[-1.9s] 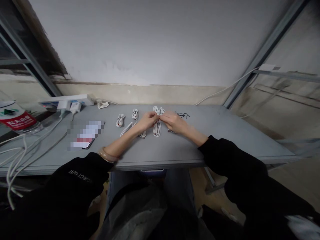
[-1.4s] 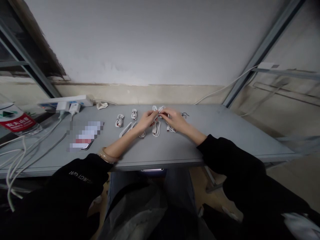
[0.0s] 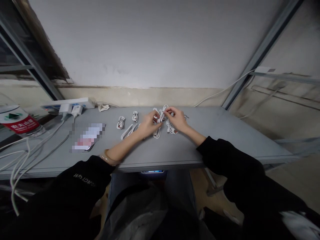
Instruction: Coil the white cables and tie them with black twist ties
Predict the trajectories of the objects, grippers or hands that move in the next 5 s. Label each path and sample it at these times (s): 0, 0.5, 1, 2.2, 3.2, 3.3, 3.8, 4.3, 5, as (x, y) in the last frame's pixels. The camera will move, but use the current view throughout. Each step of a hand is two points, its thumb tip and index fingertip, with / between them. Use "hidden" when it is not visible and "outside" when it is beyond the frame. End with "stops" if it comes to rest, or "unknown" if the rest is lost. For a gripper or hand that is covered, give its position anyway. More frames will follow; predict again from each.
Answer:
coiled white cable: (162, 114) (149, 112) (144, 117) (148, 114) stops
coiled white cable: (155, 112) (155, 112) hidden (154, 113) (156, 109) (157, 105) (151, 108) (152, 111) (151, 115)
left hand: (162, 124)/(160, 120) (139, 117)/(139, 115) (137, 120)/(140, 119) (145, 120)/(148, 120) (145, 120)/(149, 121) (144, 120)/(149, 120) (158, 108)/(161, 113) (153, 113)/(153, 114) (153, 117)/(152, 121)
right hand: (164, 112)/(164, 113) (152, 108)/(152, 110) (146, 114)/(147, 116) (154, 117)/(155, 114) (154, 109)/(156, 109) (156, 106)/(156, 105) (153, 119)/(151, 108) (162, 112)/(159, 108) (152, 122)/(151, 125)

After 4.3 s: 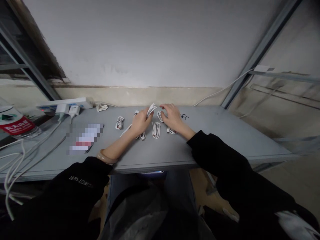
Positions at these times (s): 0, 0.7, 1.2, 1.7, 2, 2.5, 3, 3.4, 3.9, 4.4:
coiled white cable: (150, 111) (150, 115) (151, 111) (159, 119) (158, 118) (159, 116) (151, 111) (152, 111) (151, 111) (154, 113)
black twist tie: hidden hidden hidden hidden hidden hidden hidden hidden (176, 116) (168, 111)
left hand: (152, 112)/(152, 114) (152, 116)/(151, 120) (153, 112)/(154, 114) (157, 124)/(155, 128) (158, 121)/(158, 118) (159, 120)/(157, 121) (154, 112)/(153, 118) (155, 112)/(153, 119) (154, 112)/(153, 118) (157, 114)/(156, 121)
right hand: (161, 112)/(158, 107) (151, 122)/(150, 124) (153, 113)/(151, 112) (155, 118)/(153, 115) (157, 115)/(154, 115) (159, 108)/(160, 114) (176, 119)/(178, 119) (173, 121)/(177, 121) (176, 119)/(176, 119) (165, 112)/(166, 113)

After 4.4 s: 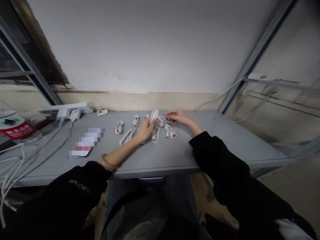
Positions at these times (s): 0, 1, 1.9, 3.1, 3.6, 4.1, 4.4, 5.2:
coiled white cable: (154, 117) (159, 118) (160, 123) (159, 120) (158, 119) (158, 120) (158, 120) (159, 116)
black twist tie: (167, 116) (162, 120) hidden (161, 120) (159, 119) (159, 120) (159, 120) (161, 114)
left hand: (157, 119)/(155, 125) (161, 119)/(159, 126) (162, 124)/(158, 133) (160, 123)/(162, 118) (159, 120)/(159, 117) (159, 122)/(160, 118) (159, 123)/(160, 118) (158, 123)/(156, 121)
right hand: (165, 117)/(166, 117) (160, 121)/(159, 119) (159, 126)/(157, 123) (158, 118)/(160, 119) (158, 121)/(159, 119) (157, 120)/(160, 120) (157, 120)/(160, 119) (160, 115)/(161, 115)

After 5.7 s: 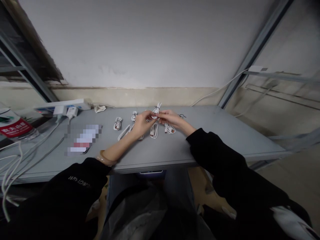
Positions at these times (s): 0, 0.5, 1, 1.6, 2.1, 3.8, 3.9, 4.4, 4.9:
coiled white cable: hidden hidden hidden (160, 116) (162, 115) (144, 110) (143, 111) (150, 114) (160, 123)
left hand: (156, 118)/(156, 117) (154, 120)/(159, 115) (150, 121)/(157, 119) (149, 121)/(154, 121) (150, 121)/(155, 121) (151, 106)/(150, 111) (153, 107)/(150, 109) (158, 110)/(153, 119) (161, 127)/(160, 127)
right hand: (154, 114)/(154, 117) (155, 112)/(160, 110) (154, 121)/(153, 117) (158, 118)/(160, 117) (160, 119)/(165, 121) (151, 121)/(149, 122) (150, 121)/(149, 122) (150, 128)/(150, 113) (154, 123)/(152, 122)

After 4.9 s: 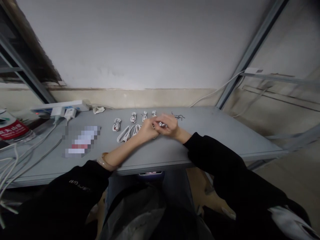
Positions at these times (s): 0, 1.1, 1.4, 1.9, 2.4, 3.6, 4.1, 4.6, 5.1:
coiled white cable: (159, 124) (156, 121) (161, 115) (155, 112) stops
left hand: (160, 128)/(159, 128) (154, 123)/(153, 125) (159, 120)/(157, 118) (154, 116)/(154, 120) stops
right hand: (153, 124)/(151, 123) (151, 119)/(150, 121) (158, 108)/(159, 114) (169, 104)/(170, 109) (181, 121)/(179, 121) (176, 123)/(176, 123) (175, 120)/(177, 118) (177, 122)/(177, 121) (176, 124)/(178, 123)

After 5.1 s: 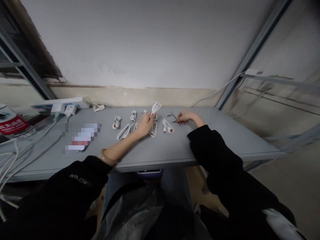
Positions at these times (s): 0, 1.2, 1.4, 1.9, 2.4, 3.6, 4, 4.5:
coiled white cable: (154, 111) (156, 112) (157, 112) (161, 116) (157, 111) stops
black twist tie: (175, 117) (173, 106) (169, 103) (161, 112) (158, 114) (154, 113) (154, 114) (157, 112)
left hand: (155, 113)/(153, 120) (156, 114)/(155, 121) (158, 115)/(157, 121) (160, 119)/(161, 120) (156, 115)/(156, 115) (154, 115)/(154, 117) (154, 115)/(154, 115) (154, 118)/(154, 107)
right hand: (176, 123)/(178, 123) (175, 103)/(175, 101) (170, 104)/(171, 102) (161, 111)/(159, 108) (157, 114)/(157, 113) (152, 113)/(157, 119) (153, 113)/(157, 118) (156, 111)/(160, 116)

